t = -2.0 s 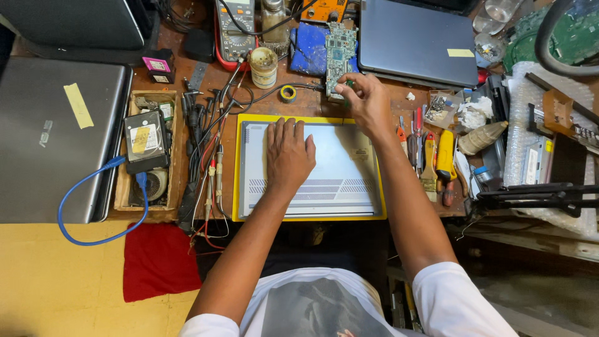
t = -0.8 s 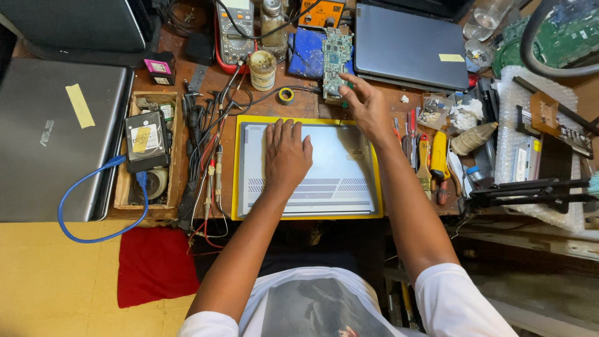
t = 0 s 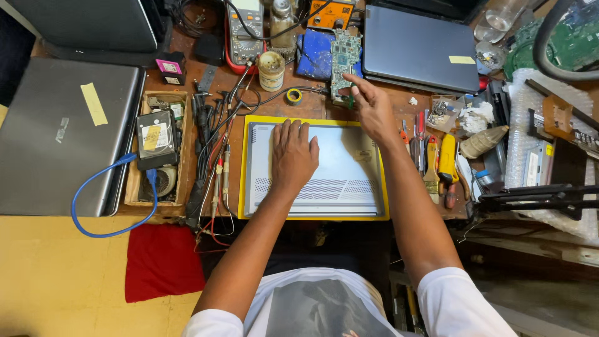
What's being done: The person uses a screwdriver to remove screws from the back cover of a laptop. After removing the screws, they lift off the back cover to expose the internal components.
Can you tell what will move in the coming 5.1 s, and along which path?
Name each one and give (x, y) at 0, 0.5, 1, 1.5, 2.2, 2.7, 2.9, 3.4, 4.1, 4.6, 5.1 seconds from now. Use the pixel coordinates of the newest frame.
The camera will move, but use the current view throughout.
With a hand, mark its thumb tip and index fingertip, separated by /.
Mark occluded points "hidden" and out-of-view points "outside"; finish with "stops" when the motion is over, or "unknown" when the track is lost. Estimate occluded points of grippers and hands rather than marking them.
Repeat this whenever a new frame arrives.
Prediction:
green-handled precision screwdriver: (351, 104) (352, 103) (351, 104) (354, 104) (357, 105) (327, 111) (324, 110) (316, 99) (293, 103) (288, 105) (285, 102)
left hand: (314, 138)/(307, 126) (313, 139)/(300, 120) (308, 137)/(287, 120) (307, 135)/(277, 118) (307, 136)/(275, 120) (312, 139)/(304, 134) (302, 133)/(296, 135) (267, 129)/(265, 115) stops
right hand: (354, 89)/(345, 71) (354, 87)/(347, 77) (349, 88)/(342, 75) (358, 91)/(348, 74) (360, 98)/(354, 73) (333, 103)/(334, 78) (331, 101)/(332, 78) (321, 90)/(326, 67) (296, 92)/(295, 78) (290, 96)/(288, 78) (283, 96)/(283, 78)

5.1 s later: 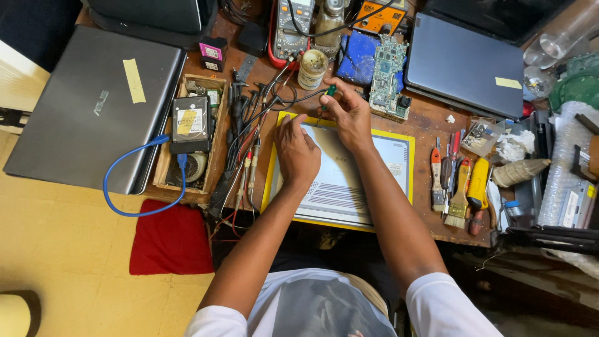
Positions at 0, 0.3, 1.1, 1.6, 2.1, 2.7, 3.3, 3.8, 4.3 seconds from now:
green-handled precision screwdriver: (325, 104) (322, 100) (322, 103) (322, 101) (321, 104) (324, 101) (325, 103) (329, 95) (326, 92)
left hand: (300, 131)/(305, 116) (302, 133)/(305, 117) (293, 132)/(280, 113) (297, 138)/(281, 117) (298, 137)/(282, 116) stops
right hand: (323, 97)/(326, 79) (314, 92)/(316, 78) (316, 89)/(310, 77) (320, 88)/(314, 75) (325, 85)/(317, 70) (322, 93)/(321, 73) (321, 93)/(323, 73) (317, 93)/(324, 77) (318, 93)/(321, 72)

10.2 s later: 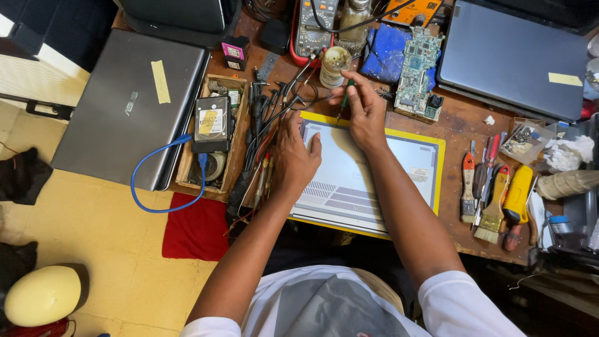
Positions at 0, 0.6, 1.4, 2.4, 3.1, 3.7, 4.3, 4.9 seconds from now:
green-handled precision screwdriver: (344, 100) (342, 99) (343, 103) (344, 101) (345, 101) (338, 104) (333, 102) (316, 105)
left hand: (316, 134)/(299, 111) (316, 135)/(298, 111) (316, 135)/(299, 112) (316, 135)/(300, 113) (316, 135)/(300, 113) (324, 135)/(318, 128) (322, 132)/(297, 116) (321, 134)/(300, 121)
right hand: (350, 88)/(342, 71) (337, 96)/(338, 75) (354, 88)/(343, 75) (352, 89)/(343, 72) (348, 92)/(347, 67) (347, 93)/(347, 76) (337, 96)/(340, 80) (320, 100)/(320, 86)

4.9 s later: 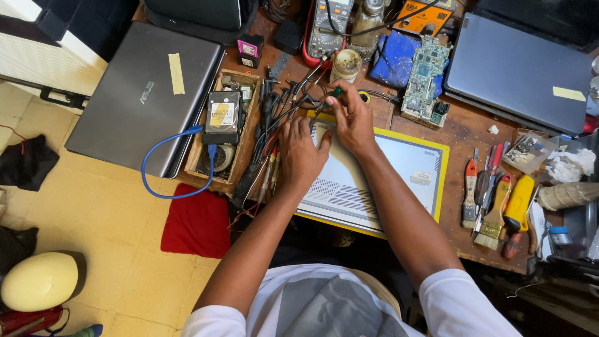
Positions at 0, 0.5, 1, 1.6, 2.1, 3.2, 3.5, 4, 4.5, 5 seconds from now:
green-handled precision screwdriver: (326, 103) (325, 102) (304, 91) (306, 88) (305, 89) (308, 101) (306, 99) (308, 90) (309, 97) (308, 99)
right hand: (330, 98)/(331, 85) (329, 99)/(330, 86) (301, 93)/(294, 75) (298, 95)/(295, 81) (293, 92)/(293, 79) (305, 86)/(290, 78) (302, 88)/(288, 80) (300, 96)/(298, 75) (311, 87)/(301, 69) (298, 90)/(293, 76)

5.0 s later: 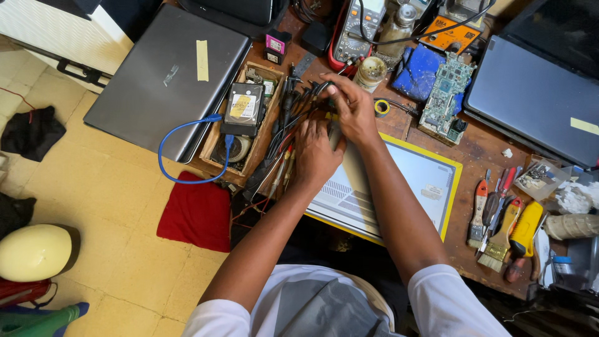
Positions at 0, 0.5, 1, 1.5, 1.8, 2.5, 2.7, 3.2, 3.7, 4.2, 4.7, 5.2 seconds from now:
green-handled precision screwdriver: (332, 100) (330, 92) (332, 98) (331, 105) (332, 113) (376, 114) (380, 133) (366, 144) (320, 141) (301, 147) (299, 147) (303, 149)
left hand: (346, 138)/(328, 124) (330, 116)/(324, 102) (336, 104)/(331, 100) (332, 117)/(326, 110) (328, 135)/(328, 118) (338, 144)/(340, 133) (351, 154)/(349, 149) (331, 159)/(333, 145) (314, 173)/(312, 156) (315, 164)/(305, 150) (306, 150)/(307, 147) (314, 149)/(315, 149)
right hand: (324, 89)/(321, 75) (328, 90)/(325, 75) (330, 89)/(323, 76) (331, 90)/(323, 73) (323, 93)/(320, 73) (382, 108)/(399, 82) (391, 125)/(408, 101) (374, 137)/(389, 114) (320, 141)/(320, 119) (302, 147)/(297, 132) (293, 144)/(284, 135) (293, 144)/(286, 137)

